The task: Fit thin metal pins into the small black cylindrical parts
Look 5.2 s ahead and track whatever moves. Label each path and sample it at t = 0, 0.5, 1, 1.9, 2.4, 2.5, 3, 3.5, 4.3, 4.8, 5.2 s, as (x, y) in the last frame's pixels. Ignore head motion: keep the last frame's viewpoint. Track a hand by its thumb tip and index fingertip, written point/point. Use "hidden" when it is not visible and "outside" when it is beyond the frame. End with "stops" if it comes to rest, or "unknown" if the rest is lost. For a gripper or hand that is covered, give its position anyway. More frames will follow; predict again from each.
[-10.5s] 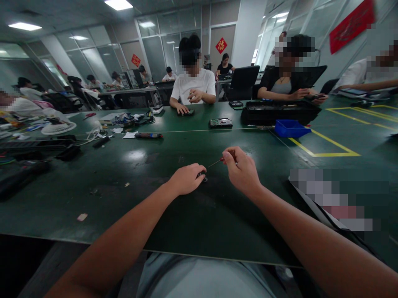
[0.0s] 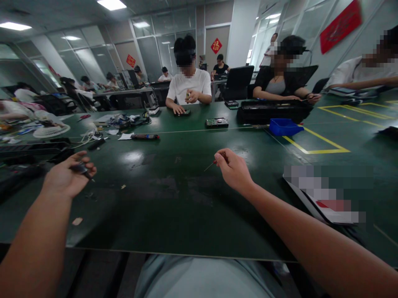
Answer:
black cylindrical part: (80, 169) (177, 164) (200, 168) (195, 164) stops
left hand: (84, 163)/(85, 155) (184, 161)/(188, 151) (202, 172)/(209, 162) (200, 168)/(201, 156) stops
right hand: (217, 155)/(215, 158) (221, 151)/(218, 156) (220, 151)/(219, 155) (221, 152)/(218, 153) (216, 157)/(215, 159) (217, 158)/(213, 159) (219, 155)/(212, 154) (220, 151)/(217, 153) (223, 149)/(220, 152) (216, 155)/(219, 160) (219, 152)/(213, 159)

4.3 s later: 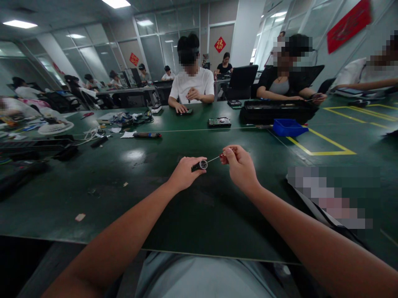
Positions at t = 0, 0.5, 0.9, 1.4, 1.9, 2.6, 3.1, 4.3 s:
right hand: (226, 148)/(223, 151) (219, 154)/(222, 160) (222, 152)/(216, 158) (221, 158)/(216, 146) (218, 155)/(216, 148) (217, 156)/(215, 149) (219, 153)/(215, 150) (219, 155)/(216, 152)

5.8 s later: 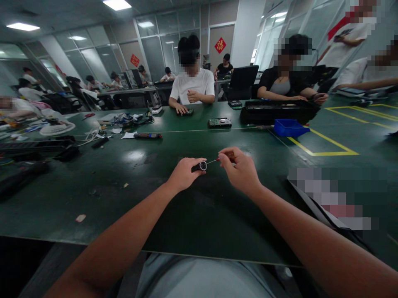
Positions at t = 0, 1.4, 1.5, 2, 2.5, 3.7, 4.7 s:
black cylindrical part: (200, 166) (199, 166) (199, 166) (199, 166) (197, 165) (205, 169) (82, 164)
left hand: (204, 172)/(207, 160) (203, 170)/(206, 159) (203, 171)/(206, 159) (203, 171)/(206, 160) (202, 170)/(204, 160) (209, 172)/(209, 171) (83, 159)/(87, 156)
right hand: (220, 156)/(219, 157) (227, 148)/(224, 153) (223, 150)/(221, 154) (229, 149)/(225, 152) stops

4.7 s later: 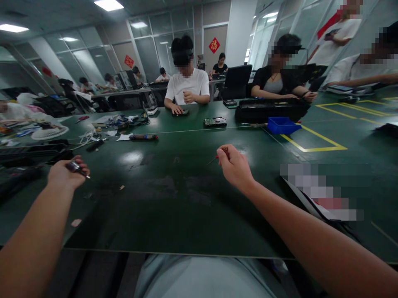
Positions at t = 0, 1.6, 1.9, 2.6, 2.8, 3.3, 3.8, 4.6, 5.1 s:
thin metal tool with red handle: (216, 157) (215, 159) (216, 159) (215, 159) (216, 160) (210, 165) (210, 157) (206, 161) (207, 161)
black cylindrical part: hidden hidden (89, 165) (176, 159) (194, 163) stops
right hand: (219, 150)/(217, 154) (216, 151)/(215, 156) (217, 151)/(216, 156) (217, 151)/(215, 156) (218, 151)/(216, 154) (210, 156)/(212, 162) (216, 152)/(214, 152) (209, 157)/(215, 161) (212, 156)/(208, 158)

